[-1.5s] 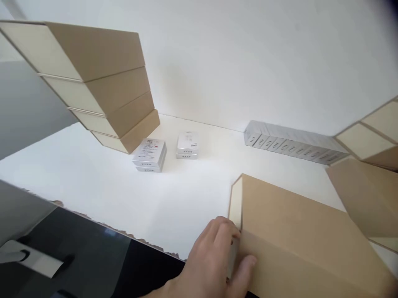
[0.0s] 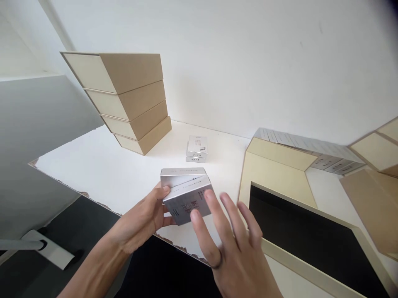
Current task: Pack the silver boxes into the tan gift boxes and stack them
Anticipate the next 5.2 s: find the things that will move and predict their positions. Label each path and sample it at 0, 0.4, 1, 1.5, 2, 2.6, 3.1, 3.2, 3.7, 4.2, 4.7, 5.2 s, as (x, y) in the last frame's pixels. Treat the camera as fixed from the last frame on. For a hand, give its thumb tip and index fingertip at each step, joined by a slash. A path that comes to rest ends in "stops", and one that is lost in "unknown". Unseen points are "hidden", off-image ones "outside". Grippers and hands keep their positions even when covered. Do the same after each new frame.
tan gift box: (302, 228) (302, 228) (293, 227) (257, 218) (260, 219) (259, 222) (266, 224) stops
silver box: (189, 201) (206, 240) (386, 260) (293, 221) (243, 222) (238, 226) (238, 225) (239, 226) (244, 228) stops
silver box: (182, 176) (204, 203) (333, 234) (238, 215) hidden hidden hidden hidden hidden hidden hidden hidden
silver box: (197, 147) (197, 147) (197, 147) (197, 147) (197, 147) (197, 147) (197, 147) (201, 145) (220, 155) (255, 189) (316, 249) (298, 233)
left hand: (170, 185)/(181, 175) (184, 212)/(198, 203) (257, 253)/(259, 188) (222, 257)/(228, 184) (224, 258)/(228, 185) (224, 255)/(227, 182) (209, 160)/(197, 146) (208, 157)/(198, 137) (227, 141)/(216, 125) unknown
right hand: (205, 225)/(192, 214) (228, 229)/(212, 213) (371, 266)/(373, 227) (288, 242)/(280, 204) (245, 267)/(244, 190) (238, 259)/(232, 200) (231, 246)/(232, 199) (233, 250)/(236, 196) (282, 231)/(285, 196) outside (313, 248)/(346, 232) (310, 229)/(311, 210)

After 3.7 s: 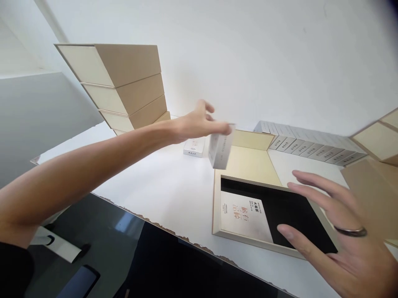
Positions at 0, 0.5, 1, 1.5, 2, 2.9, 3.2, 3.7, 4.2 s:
silver box: (245, 216) (245, 216) (245, 216) (246, 219) (248, 222) (241, 225) (230, 216) (230, 216) hidden
silver box: (221, 147) (257, 180) (318, 236) (300, 222) (284, 226) (283, 243) (273, 233) (287, 238) hidden
silver box: (194, 147) (194, 147) (194, 147) (194, 147) (194, 147) (194, 147) (199, 145) (217, 145) (297, 240)
right hand: (284, 219)/(287, 184) outside (314, 234)/(347, 219) (311, 218)/(312, 199) (297, 209)/(287, 198) (262, 236)/(253, 224) (282, 272)/(253, 220) unknown

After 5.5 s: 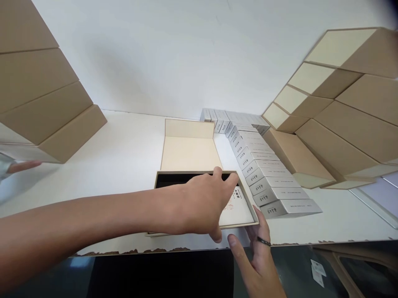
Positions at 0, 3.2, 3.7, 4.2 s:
tan gift box: (200, 195) hidden (67, 166) (67, 166)
right hand: (235, 228)/(253, 205) (293, 261)/(298, 244) (305, 257)/(314, 242) (289, 232)/(315, 234)

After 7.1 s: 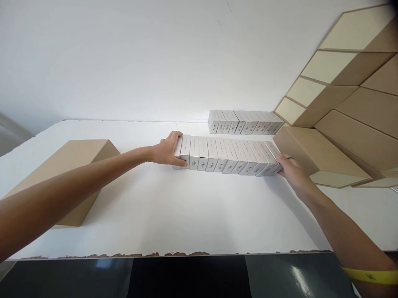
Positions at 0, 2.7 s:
row of silver boxes: (228, 155) (238, 98)
left hand: (188, 165)/(185, 137) (204, 82)/(207, 94)
right hand: (276, 153)/(271, 156) (284, 83)/(275, 93)

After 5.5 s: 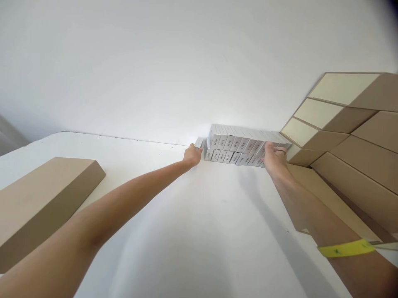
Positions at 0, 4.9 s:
row of silver boxes: (246, 139) (238, 142)
tan gift box: (330, 207) (170, 232)
left hand: (203, 148)/(198, 147) (120, 262)/(115, 250)
right hand: (264, 141)/(266, 146) (218, 286)/(230, 248)

